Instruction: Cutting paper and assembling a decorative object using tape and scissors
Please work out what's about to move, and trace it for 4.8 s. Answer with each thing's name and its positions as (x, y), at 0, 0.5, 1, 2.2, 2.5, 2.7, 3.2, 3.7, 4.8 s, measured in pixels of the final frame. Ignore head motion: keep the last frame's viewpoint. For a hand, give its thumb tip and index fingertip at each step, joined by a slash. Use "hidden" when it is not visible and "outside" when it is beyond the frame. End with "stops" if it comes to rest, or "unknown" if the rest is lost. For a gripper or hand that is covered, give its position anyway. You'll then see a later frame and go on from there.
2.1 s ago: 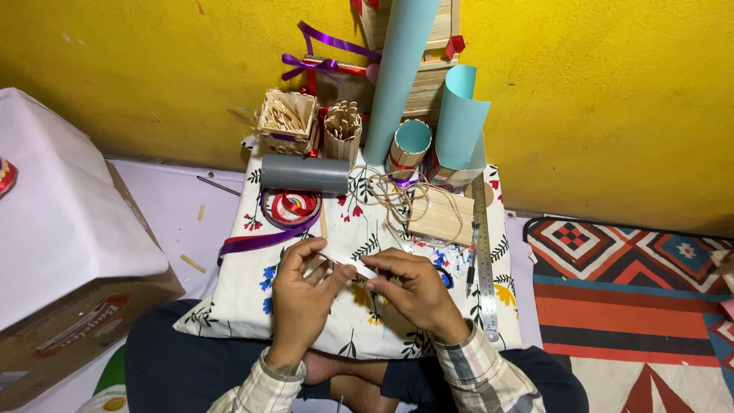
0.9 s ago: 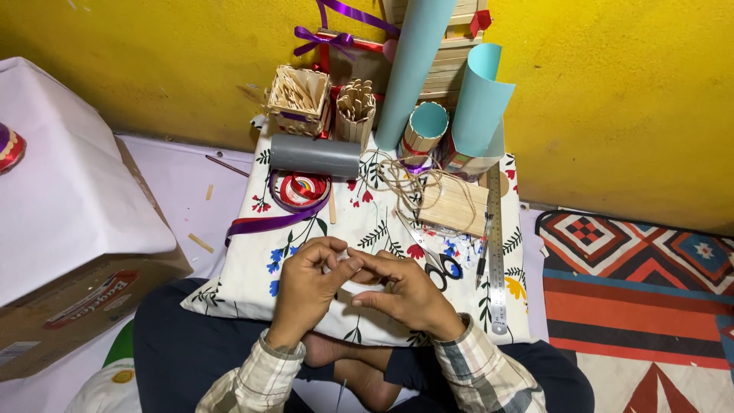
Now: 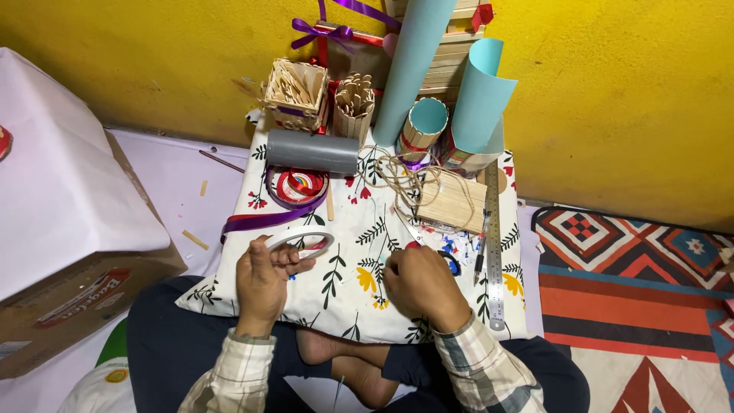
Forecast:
white tape roll: (298, 243) (289, 239) (288, 241) (273, 235) (275, 236) (274, 237) (275, 238) (291, 244) (333, 257)
wooden popsicle stick: (329, 203) (329, 203) (329, 203) (329, 203) (329, 203) (320, 195) (324, 187) hidden hidden
thin light blue paper strips: (383, 279) (375, 253) (368, 229) (367, 164) stops
left hand: (245, 237)/(275, 257) (236, 238)/(267, 260) (233, 237)/(266, 259) (219, 239)/(254, 256) (217, 239)/(253, 259) (216, 239)/(252, 261) (216, 238)/(253, 260) (237, 242)/(277, 264) (303, 252)/(311, 243)
right hand: (386, 276)/(393, 282) (384, 273)/(388, 272) (373, 242)/(365, 230) (345, 193)/(337, 197) (321, 219)/(321, 216) (312, 217)/(327, 218) (315, 208)/(323, 203) (347, 256)/(329, 209) (367, 286)/(358, 251)

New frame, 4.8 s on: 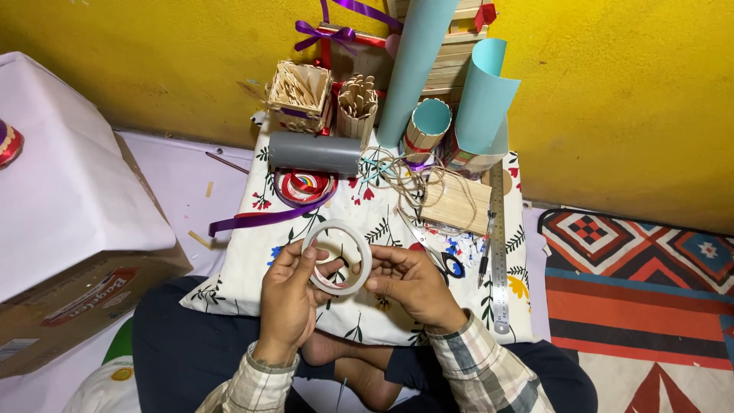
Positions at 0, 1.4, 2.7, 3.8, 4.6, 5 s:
white tape roll: (337, 257) (349, 259) (352, 272) (358, 260) (356, 263) (348, 258)
left hand: (308, 252)/(316, 243) (318, 262)/(305, 239) (342, 282)/(346, 267) (357, 292)/(359, 276) (356, 293)/(360, 276) (364, 296)/(367, 280)
right hand: (371, 287)/(362, 251) (365, 283)/(361, 268) (373, 286)/(379, 240) (373, 285)/(373, 261) (377, 282)/(373, 266) (375, 287)/(372, 268)

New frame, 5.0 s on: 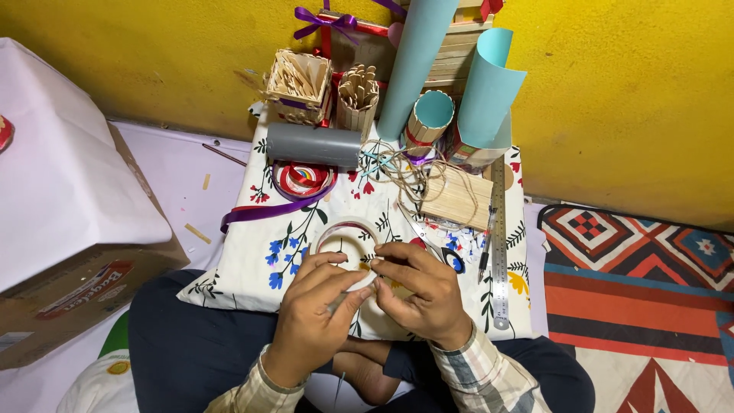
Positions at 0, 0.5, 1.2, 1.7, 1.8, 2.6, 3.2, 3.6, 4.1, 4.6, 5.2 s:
white tape roll: (349, 255) (351, 253) (333, 247) (345, 258) (349, 259) (356, 273) (351, 281) (346, 288) stops
left hand: (365, 294)/(368, 277) (368, 295)/(367, 278) (359, 288)/(359, 271) (370, 294)/(370, 284) (375, 295)/(371, 287) (366, 283)/(371, 271) (366, 287)/(366, 282) (358, 291)/(355, 289) (358, 294)/(359, 290) (357, 291)/(357, 289) (360, 286)/(357, 284)
right hand: (376, 284)/(373, 265) (392, 279)/(382, 256) (376, 275)/(375, 265) (384, 279)/(385, 277) (389, 278)/(387, 278) (375, 280)/(370, 279) (384, 277)/(374, 286) (375, 289)/(368, 283) (372, 294)/(372, 288) (380, 285)/(370, 284) (372, 280)/(367, 286)

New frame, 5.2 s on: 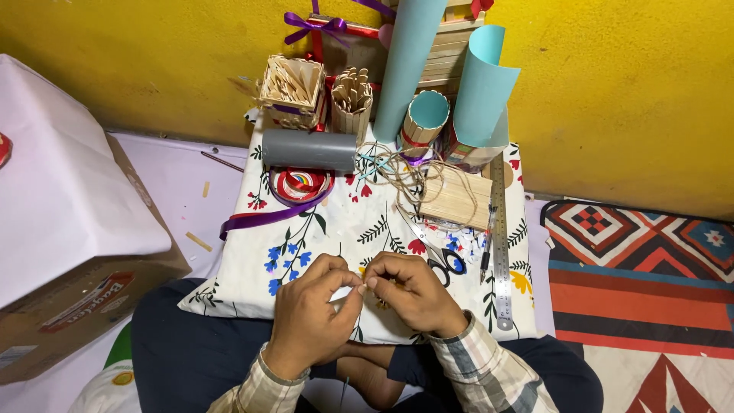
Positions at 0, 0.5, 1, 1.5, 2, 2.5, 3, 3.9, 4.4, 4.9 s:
white tape roll: (343, 291) (338, 288) (340, 287) (342, 286) (345, 285) (345, 282) (340, 290) (302, 268) (303, 268) (298, 270)
black-handled scissors: (434, 249) (434, 249) (434, 249) (434, 249) (434, 249) (434, 249) (434, 248) (434, 248) (435, 234) (435, 221)
left hand: (359, 290)/(356, 288) (351, 285)/(351, 284) (355, 284)/(359, 271) (356, 288)/(357, 268) (355, 290)/(356, 272) (357, 290)/(358, 269) (349, 287)/(351, 283) (320, 267)/(324, 256) (301, 258)/(306, 249) (292, 255)/(307, 242)
right hand: (371, 283)/(367, 290) (368, 286)/(361, 279) (365, 279)/(363, 281) (368, 272)/(362, 277) (367, 278)/(363, 283) (372, 276)/(364, 281) (374, 280)/(370, 281) (443, 270)/(449, 256) (449, 253)/(449, 237) (447, 259)/(440, 202)

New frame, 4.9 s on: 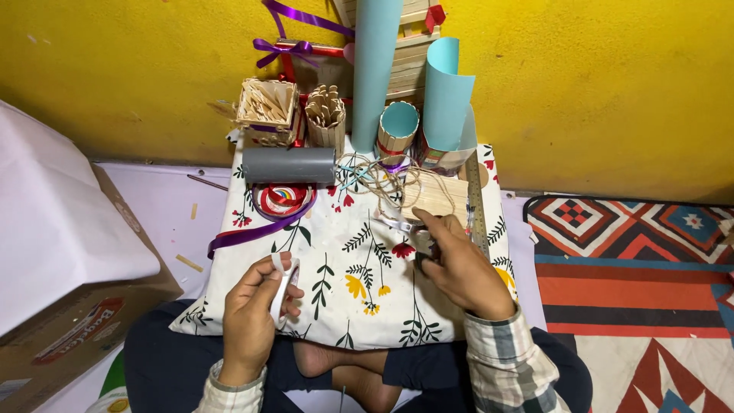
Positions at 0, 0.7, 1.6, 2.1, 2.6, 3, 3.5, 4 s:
white tape roll: (283, 289) (321, 290) (308, 278) (305, 284) (305, 285) (302, 276) (308, 289) (314, 297)
black-handled scissors: (411, 229) (384, 259) (385, 258) (391, 254) (395, 252) (392, 253) (389, 252) (386, 253)
left hand: (277, 274)/(291, 261) (338, 286)/(339, 274) (340, 285)/(337, 270) (345, 288)/(342, 272) (344, 289)/(345, 274) (341, 283)/(345, 274) (336, 288)/(336, 270) (338, 290)/(336, 285)
right hand: (427, 265)/(416, 211) (351, 283)/(359, 260) (359, 279)/(365, 260) (368, 277)/(372, 257) (373, 274)/(377, 254) (372, 277)/(376, 255) (368, 278)/(373, 254) (365, 281)/(367, 255)

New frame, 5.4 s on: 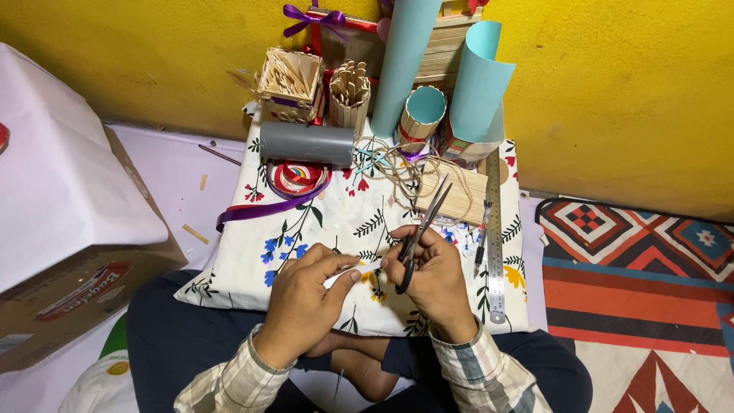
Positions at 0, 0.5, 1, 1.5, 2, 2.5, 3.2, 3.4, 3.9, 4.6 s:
white tape roll: (330, 279) (313, 267) (312, 275) (314, 277) (315, 278) (315, 278) (315, 279) (316, 278) (339, 295) (341, 293)
black-handled scissors: (417, 237) (416, 252) (365, 279) (364, 283) (364, 283) (364, 282) (365, 279) (365, 273) (383, 260) (385, 266)
left hand: (355, 276)/(356, 266) (334, 263)/(334, 265) (327, 259)/(326, 265) (332, 265)/(331, 272) (334, 264)/(333, 272) (336, 265)/(335, 274) (336, 265)/(335, 274) (335, 270)/(331, 275) (349, 292)/(353, 286) (354, 288)/(359, 275)
right hand: (387, 266)/(390, 237) (392, 271)/(395, 244) (358, 323)/(377, 303) (356, 326)/(373, 301) (358, 323)/(373, 301) (357, 324)/(375, 302) (361, 316)/(368, 296) (360, 311)/(368, 290) (369, 288)/(369, 267) (378, 287)/(377, 258)

